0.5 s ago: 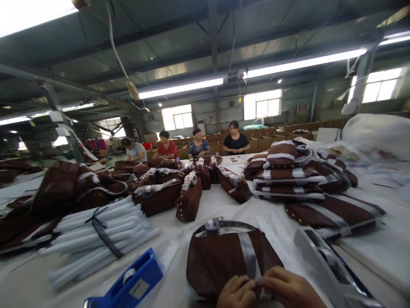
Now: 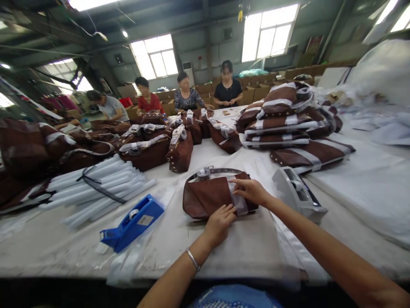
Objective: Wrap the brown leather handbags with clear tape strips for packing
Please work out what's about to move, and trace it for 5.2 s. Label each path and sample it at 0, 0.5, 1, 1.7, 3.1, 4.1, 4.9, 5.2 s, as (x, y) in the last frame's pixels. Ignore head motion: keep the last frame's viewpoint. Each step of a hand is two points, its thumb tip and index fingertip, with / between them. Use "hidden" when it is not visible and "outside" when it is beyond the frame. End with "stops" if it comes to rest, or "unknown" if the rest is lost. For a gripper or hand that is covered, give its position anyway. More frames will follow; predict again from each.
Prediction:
translucent wrapping strip: (238, 196) (238, 195) (241, 192) (241, 192) (232, 186) (228, 182) (222, 202) (222, 202)
left hand: (227, 220)/(237, 219) (229, 222)/(238, 215) (239, 214)/(241, 200) (237, 214)/(239, 199) (236, 215)/(239, 199) (236, 216)/(239, 200) (211, 218)/(214, 201) (194, 221)/(206, 206)
right hand: (234, 192)/(228, 181) (231, 192)/(229, 177) (231, 187)/(228, 174) (308, 196)/(306, 200) (269, 203)/(262, 206) (226, 155)/(229, 152) (221, 198)/(217, 186) (220, 199)/(216, 186)

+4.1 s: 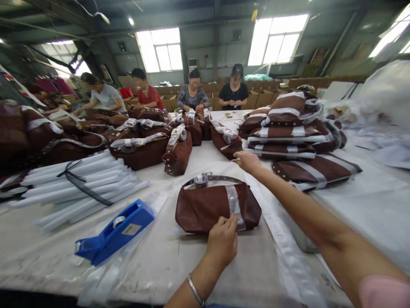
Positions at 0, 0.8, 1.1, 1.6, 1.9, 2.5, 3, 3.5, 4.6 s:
brown leather handbag: (217, 207) (217, 209) (216, 216) (216, 212) (215, 213) (210, 205) (206, 213) (204, 209) (186, 195)
translucent wrapping strip: (234, 206) (229, 241) (229, 241) (229, 241) (229, 241) (213, 232) (208, 249) (218, 230) (176, 208)
left hand: (234, 235)/(239, 217) (206, 234)/(211, 216) (186, 235)/(202, 219) (189, 232)/(202, 220) (187, 233)/(201, 219) (185, 238)/(194, 216) (173, 239)/(186, 221) (172, 238)/(181, 219) (171, 226)/(160, 214)
right hand: (228, 164)/(231, 160) (219, 212)/(216, 197) (218, 212)/(214, 197) (206, 230)/(200, 216) unknown

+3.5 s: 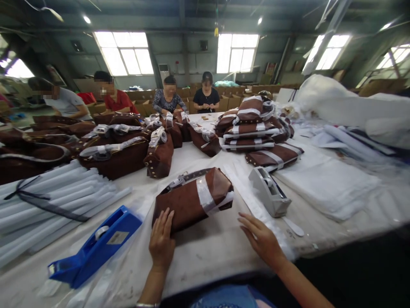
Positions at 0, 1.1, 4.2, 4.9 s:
brown leather handbag: (192, 201) (174, 191) stops
translucent wrapping strip: (206, 196) (169, 190) stops
translucent wrapping strip: hidden (243, 193) (233, 197) (227, 181)
left hand: (165, 235)/(172, 213) (163, 223)/(150, 213) (163, 224)/(149, 214) unknown
right hand: (242, 229)/(235, 221) (253, 214)/(248, 202) (230, 211)/(234, 194) (214, 202)/(219, 191)

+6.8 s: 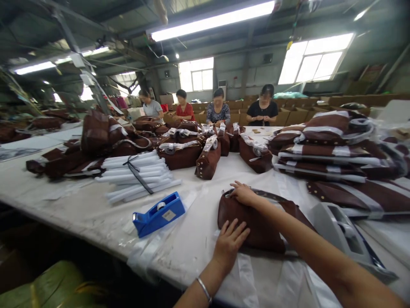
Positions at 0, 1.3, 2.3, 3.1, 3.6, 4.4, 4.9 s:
translucent wrapping strip: (247, 275) (240, 193) (234, 194) (233, 194) (239, 195) (240, 219) (239, 212)
left hand: (242, 239)/(249, 230) (241, 238)/(249, 230) (243, 236)/(249, 230) (239, 237)/(248, 230) (239, 239)/(249, 231) (229, 239)/(237, 227) (240, 240)/(244, 233)
right hand: (234, 197)/(229, 198) (246, 186)/(246, 184) (237, 188)/(235, 191) (236, 196)/(235, 189) (248, 197)/(246, 194) (248, 238)/(239, 234) unknown

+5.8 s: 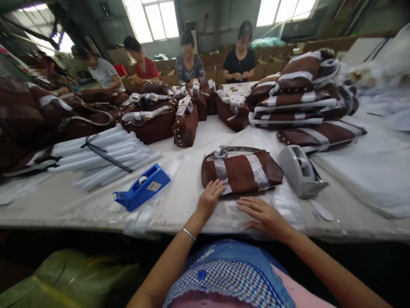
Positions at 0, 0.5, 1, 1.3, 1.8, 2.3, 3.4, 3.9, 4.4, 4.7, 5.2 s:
left hand: (216, 193)/(226, 186) (217, 193)/(226, 185) (215, 195)/(226, 184) (216, 194)/(226, 185) (218, 195)/(226, 189) (219, 196)/(224, 193) (224, 189)/(223, 182) stops
right hand: (243, 223)/(235, 205) (239, 224)/(232, 225) (238, 234)/(229, 218) (240, 231)/(229, 228) (241, 223)/(231, 223) (225, 174)/(221, 175) (222, 165)/(224, 163) unknown

